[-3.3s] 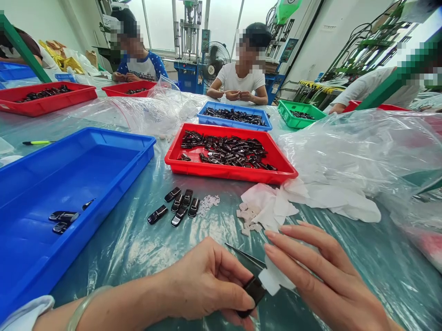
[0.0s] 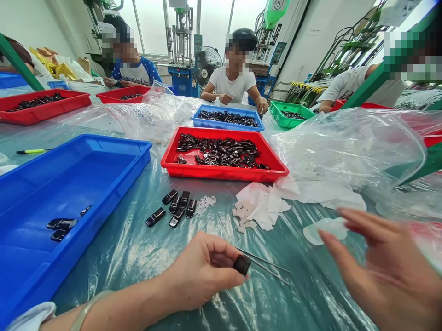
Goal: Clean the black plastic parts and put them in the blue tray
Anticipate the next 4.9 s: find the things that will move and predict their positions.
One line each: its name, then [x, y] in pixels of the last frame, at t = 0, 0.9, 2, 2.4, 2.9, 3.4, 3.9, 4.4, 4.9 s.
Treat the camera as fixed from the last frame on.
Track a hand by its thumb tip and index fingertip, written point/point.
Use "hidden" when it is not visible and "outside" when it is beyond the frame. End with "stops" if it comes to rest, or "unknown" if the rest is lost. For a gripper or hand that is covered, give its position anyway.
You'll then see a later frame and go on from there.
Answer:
black plastic part: [242, 265] [240, 262] [236, 266] [235, 265] [233, 267] [234, 268] [236, 268] stops
small white insert: hidden [250, 250] [239, 263] [240, 262] [241, 264] [242, 265] [242, 265] [243, 265] [243, 269]
left hand: [253, 284]/[252, 272] [242, 278]/[249, 270] [235, 279]/[243, 286] [236, 280]/[241, 284] [235, 281]/[243, 283] [234, 280]/[242, 282] [236, 279]/[248, 283] [235, 279]/[247, 284] [233, 283]/[249, 290]

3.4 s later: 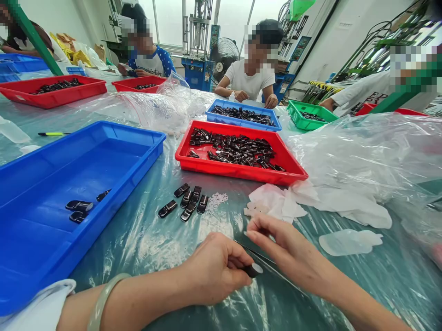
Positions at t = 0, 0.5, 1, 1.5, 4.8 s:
black plastic part: [251, 270] [252, 271] [252, 272] [252, 274] [81, 199]
black plastic part: [167, 209] [167, 209] [167, 209] [167, 209] [249, 237]
left hand: [249, 282]/[256, 285] [251, 281]/[262, 287] [249, 281]/[261, 288] [248, 284]/[263, 294] [267, 234]/[258, 237]
right hand: [249, 227]/[253, 242] [260, 260]/[271, 276] [257, 264]/[265, 275] [261, 277]/[263, 279] unknown

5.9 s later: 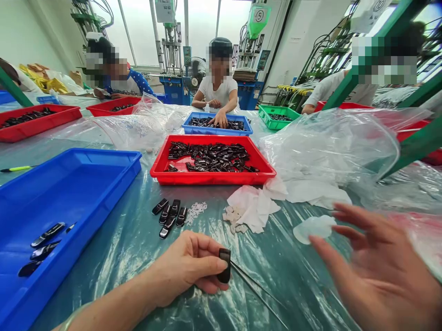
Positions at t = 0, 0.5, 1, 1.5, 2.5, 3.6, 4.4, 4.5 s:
translucent squeeze bottle: [314, 229] [300, 230] [258, 257] [255, 263] [260, 273] [254, 272] [287, 243] [300, 236]
black plastic part: [224, 266] [228, 279] [230, 292] [231, 295] [232, 300] [232, 302] [235, 297] [235, 297]
left hand: [234, 265]/[231, 263] [239, 288]/[241, 283] [239, 313]/[249, 304] [238, 313]/[245, 309] [235, 315]/[247, 312] [236, 317]/[244, 321] [239, 321]/[248, 299] [238, 320]/[249, 298]
right hand: [307, 234]/[329, 207] [285, 237]/[286, 218] [272, 245]/[246, 238] [266, 256]/[240, 246] [271, 264]/[245, 256] [271, 275]/[238, 256] [277, 245]/[273, 225] [283, 240]/[286, 225]

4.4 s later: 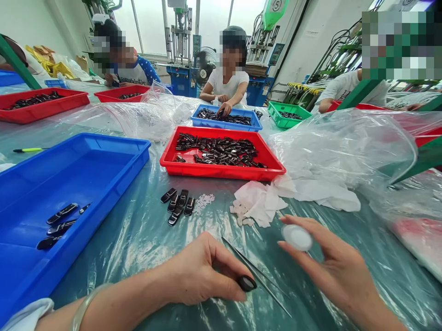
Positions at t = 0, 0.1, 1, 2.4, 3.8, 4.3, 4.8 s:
translucent squeeze bottle: [297, 237] [310, 232] [320, 231] stops
black plastic part: [246, 283] [246, 284] [238, 268] [239, 266] stops
left hand: [251, 305]/[259, 286] [249, 303]/[259, 285] [247, 250]/[247, 272] [248, 279]/[253, 287] [238, 285]/[246, 278] [236, 282]/[244, 276] [240, 281]/[246, 280]
right hand: [287, 239]/[284, 220] [292, 235]/[295, 221] [254, 221]/[246, 221] [257, 269]/[237, 262] [202, 208]/[205, 210] [219, 216]/[220, 223] [243, 256]/[239, 256]

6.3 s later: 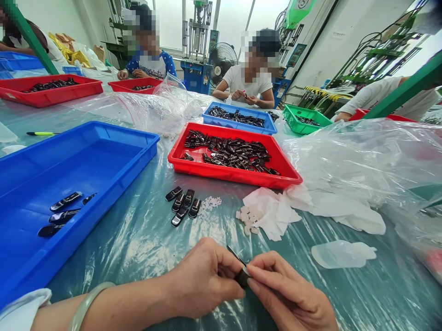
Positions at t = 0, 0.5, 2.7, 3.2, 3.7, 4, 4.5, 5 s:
metal tweezers: [236, 256] [236, 256] hidden hidden hidden [267, 286] [258, 277] [265, 297]
black plastic part: [179, 216] [179, 216] [179, 216] [181, 217] [225, 256] [230, 263] [228, 265] [232, 271]
left hand: [241, 296]/[235, 298] [245, 294]/[244, 300] [154, 216]/[163, 220] [176, 222]/[185, 219] [241, 248]/[235, 241] [244, 250]/[237, 247] [244, 255]/[235, 249] [245, 264]/[237, 255]
right hand: [252, 284]/[242, 269] [252, 281]/[250, 262] unknown

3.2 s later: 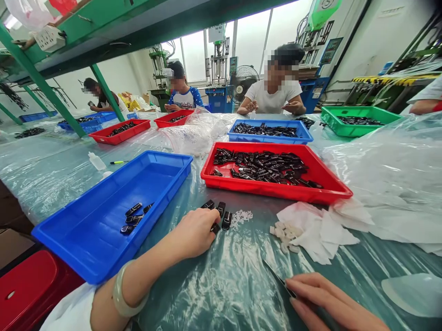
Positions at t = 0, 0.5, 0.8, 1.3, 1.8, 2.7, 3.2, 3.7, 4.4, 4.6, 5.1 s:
translucent squeeze bottle: [416, 294] [416, 294] [416, 294] [416, 294] [416, 294] [314, 293] [307, 294] [307, 301] [312, 313] stops
metal tweezers: hidden hidden [309, 308] [298, 296] [308, 319] stops
black plastic part: [215, 227] [261, 267] [267, 275] [265, 277] [267, 283] [276, 309] [277, 315] [276, 319] [277, 326] stops
left hand: [211, 231]/[218, 229] [274, 259]/[268, 253] [278, 262]/[271, 261] [278, 267]/[269, 263] [279, 275]/[271, 269] outside/[290, 317] outside/[293, 326] outside outside outside outside

